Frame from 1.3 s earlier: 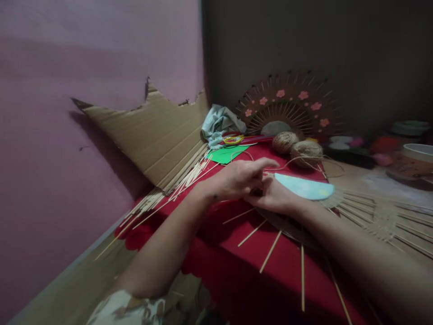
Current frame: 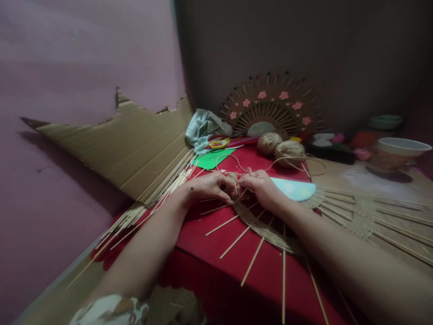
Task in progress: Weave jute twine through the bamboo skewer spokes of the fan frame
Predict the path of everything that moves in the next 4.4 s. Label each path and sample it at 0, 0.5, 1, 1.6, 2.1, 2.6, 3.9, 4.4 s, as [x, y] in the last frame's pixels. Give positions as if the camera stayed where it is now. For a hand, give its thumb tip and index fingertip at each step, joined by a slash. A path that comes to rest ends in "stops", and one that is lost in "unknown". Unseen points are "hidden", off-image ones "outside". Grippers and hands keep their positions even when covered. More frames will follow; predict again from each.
jute twine strand: [237, 183] [237, 179] [241, 178] [245, 197] [243, 202] [241, 206] [243, 225] [241, 244]
left hand: [233, 206]/[234, 201] [239, 192]/[236, 191] [243, 201]/[241, 194] [242, 200]/[242, 191] [236, 202]/[238, 205] [232, 204]/[234, 208] [228, 198]/[231, 199] [238, 231]/[236, 235]
right hand: [240, 183]/[241, 195] [239, 182]/[248, 192] [248, 166]/[259, 185] [250, 196]/[256, 215] [245, 208]/[257, 227] [243, 216]/[249, 232] [254, 227]/[251, 245] [251, 244]/[247, 268]

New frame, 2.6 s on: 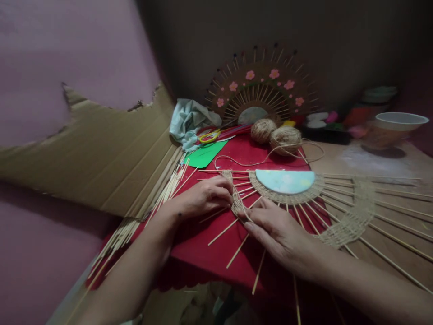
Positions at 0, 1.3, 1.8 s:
jute twine strand: [242, 205] [244, 227] [245, 248]
left hand: [232, 207]/[234, 210] [227, 202]/[231, 203] [242, 236]/[241, 239]
right hand: [245, 221]/[255, 238] [260, 235]/[258, 252] [260, 256]/[258, 280]

